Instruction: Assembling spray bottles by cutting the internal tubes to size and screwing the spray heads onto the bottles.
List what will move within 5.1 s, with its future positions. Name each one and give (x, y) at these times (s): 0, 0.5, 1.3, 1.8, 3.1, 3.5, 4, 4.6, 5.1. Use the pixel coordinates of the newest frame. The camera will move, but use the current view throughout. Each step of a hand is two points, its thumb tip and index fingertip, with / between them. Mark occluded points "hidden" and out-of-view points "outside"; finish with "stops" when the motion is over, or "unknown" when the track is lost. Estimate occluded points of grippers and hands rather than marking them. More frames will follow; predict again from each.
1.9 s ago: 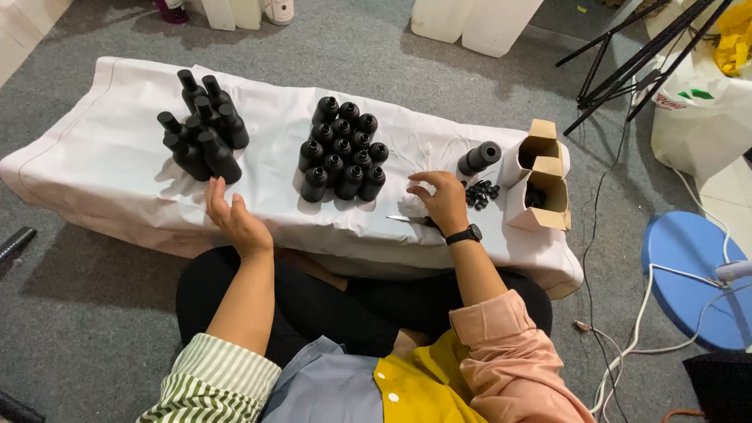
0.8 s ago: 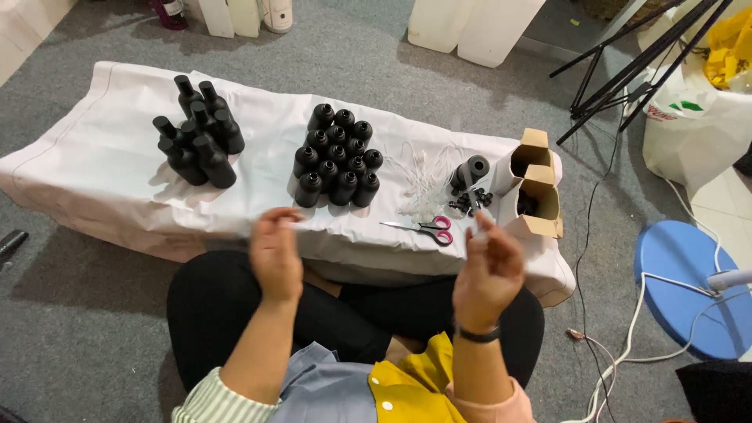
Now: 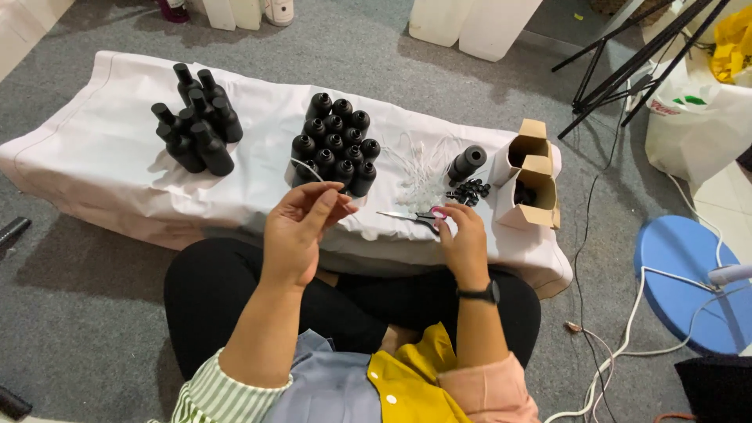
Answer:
clear spray pump with dip tube: (327, 186) (328, 225) (358, 254) (350, 241) (356, 240) (358, 242) (358, 253) (362, 236) (360, 236)
pink and black scissors: (423, 219) (426, 220) (446, 235) (443, 234) (386, 229) (392, 231) stops
left hand: (330, 192)/(337, 186) (307, 201)/(312, 192) (360, 227)/(372, 220) (358, 209)/(366, 202) (373, 206)/(375, 205) (378, 211)/(375, 204) (382, 216)/(379, 209) (387, 225)/(383, 214) (388, 228)/(384, 214)
right hand: (437, 220)/(437, 210) (439, 232)/(442, 222) (449, 256)/(447, 243) (424, 263)/(432, 249) (370, 265)/(386, 241) (373, 269)/(392, 247) (373, 272)/(395, 255) stops

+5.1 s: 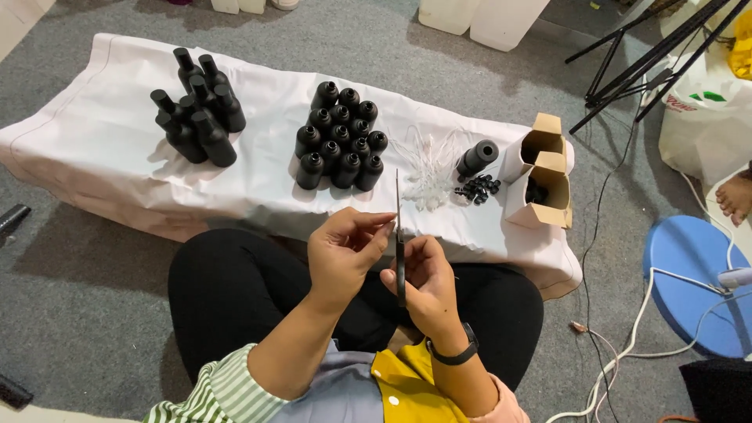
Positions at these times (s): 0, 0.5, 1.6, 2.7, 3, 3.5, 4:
right hand: (382, 270)/(401, 259) (380, 269)/(404, 261) (378, 270)/(404, 268) (375, 267)/(399, 270) (374, 269)/(399, 272) (378, 271)/(400, 276) (383, 260)/(396, 267)

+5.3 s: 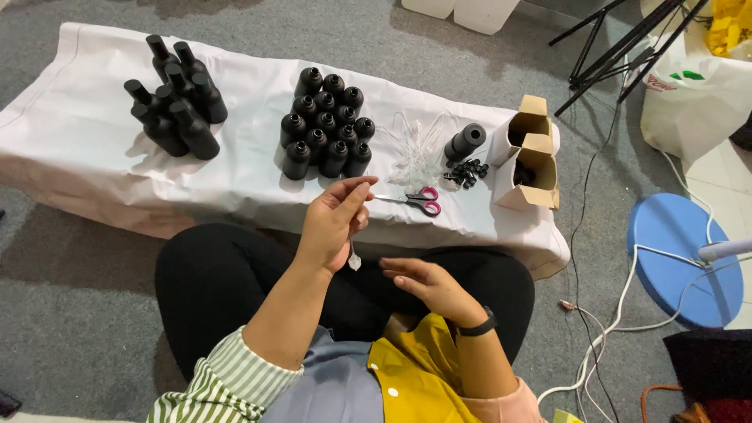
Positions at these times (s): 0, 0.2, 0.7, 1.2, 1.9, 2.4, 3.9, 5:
clear spray pump with dip tube: (353, 244) (366, 242) (405, 234) (418, 230) (467, 225) (518, 204) (451, 209) (424, 208)
matte black bottle: (296, 161) (296, 161) (296, 161) (302, 158) (305, 141) (341, 150) (348, 193) (348, 199)
left hand: (365, 184)/(371, 177) (374, 188)/(377, 180) (350, 185)/(350, 182) (322, 168)/(290, 140) (321, 145)/(297, 129) (350, 161)/(333, 130) (362, 202)/(348, 171) (363, 205)/(351, 178)
right hand: (396, 278)/(383, 260) (402, 246)/(393, 223) (407, 243)/(398, 235) (420, 232)/(423, 219) (454, 216)/(461, 213) (527, 187)/(535, 186) (463, 217)/(476, 208) (443, 218)/(440, 219)

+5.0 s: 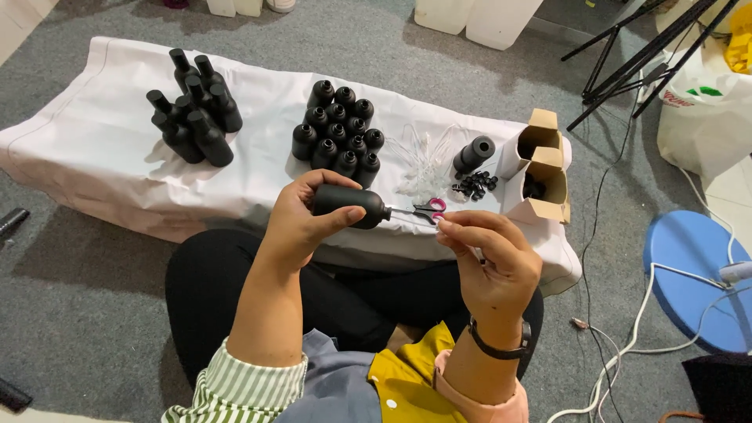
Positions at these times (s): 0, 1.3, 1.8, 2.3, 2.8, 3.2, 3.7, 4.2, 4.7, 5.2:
clear spray pump with dip tube: (423, 217) (407, 229) (412, 231) (410, 230) (412, 223) (406, 188) (403, 189) (406, 198) (403, 203) (403, 205)
matte black bottle: (349, 207) (358, 214) (364, 220) (371, 229) (375, 231) (390, 217) (398, 221) (403, 231) (399, 236) (397, 244)
left hand: (365, 213)/(354, 188) (373, 220)/(362, 197) (379, 223)/(369, 207) (381, 227)/(373, 217) (381, 209)/(375, 225) (368, 191)/(397, 212) (386, 179)/(391, 168) (411, 190)/(408, 184) (407, 183)/(397, 198) (405, 180)/(399, 204)
right hand: (442, 228)/(439, 228) (419, 231)/(412, 231) (417, 235)/(412, 234) (415, 232)/(413, 231) (405, 227)/(414, 214) (365, 247)/(420, 182) (383, 232)/(415, 180) (377, 243)/(421, 207) (380, 247)/(413, 213) (398, 253)/(410, 223)

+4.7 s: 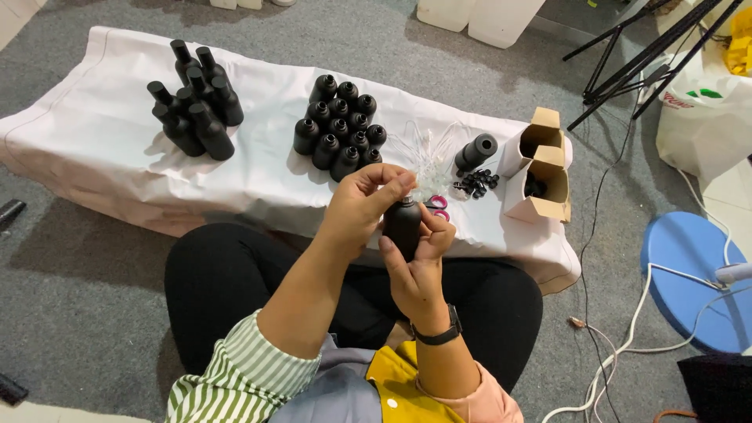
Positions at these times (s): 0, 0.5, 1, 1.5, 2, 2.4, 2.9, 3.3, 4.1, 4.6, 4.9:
clear spray pump with dip tube: (407, 197) (406, 199) (409, 202) (411, 205) (411, 204) (409, 190) (361, 178) (365, 184) (390, 175) (391, 176) (384, 174)
matte black bottle: (402, 230) (401, 238) (405, 244) (401, 239) (404, 238) (402, 218) (360, 212) (360, 218) (383, 206) (380, 207) (376, 205)
left hand: (411, 177)/(400, 192) (409, 174)/(402, 197) (400, 178)/(416, 195) (418, 190)/(410, 202) (402, 186)/(399, 209) (413, 208)/(409, 187) (349, 181)/(359, 182) (353, 187)/(371, 181) (404, 230)/(386, 167) (402, 228)/(385, 166) (398, 225)/(380, 164)
right hand: (384, 241)/(416, 207) (401, 246)/(414, 217) (415, 249)/(415, 216) (393, 253)/(420, 217) (391, 253)/(421, 218) (400, 247)/(414, 206) (451, 193)/(447, 174) (534, 142)/(530, 138) stops

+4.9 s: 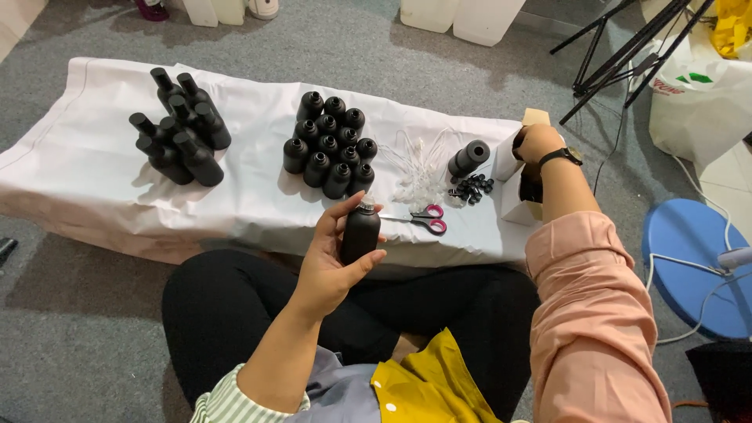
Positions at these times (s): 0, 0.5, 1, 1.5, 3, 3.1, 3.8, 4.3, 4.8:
clear spray pump with dip tube: (367, 203) (364, 198) (370, 188) (380, 206) (385, 232) (386, 233) (386, 242) (390, 238) (391, 247)
matte black bottle: (360, 236) (358, 232) (359, 221) (360, 236) (357, 256) (358, 255) (357, 268) (361, 264) (363, 275)
small black collar cap: hidden hidden (499, 124) (446, 203) (406, 231) (403, 232) (403, 241) (411, 242) (409, 244)
left hand: (384, 255)/(361, 193) (382, 252)/(358, 190) (377, 237)/(364, 180) (371, 237)/(376, 189) (368, 265)/(376, 228) (368, 265)/(374, 229) (372, 270)/(376, 235) (373, 266)/(379, 236) (376, 273)/(388, 243)
right hand: (522, 148)/(520, 145) (530, 138)/(529, 137) (491, 134)/(492, 109) (441, 210)/(451, 183) (411, 232)/(391, 216) (411, 231)/(387, 221) (390, 241)/(381, 231) (396, 241)/(389, 220) (397, 243)/(388, 235)

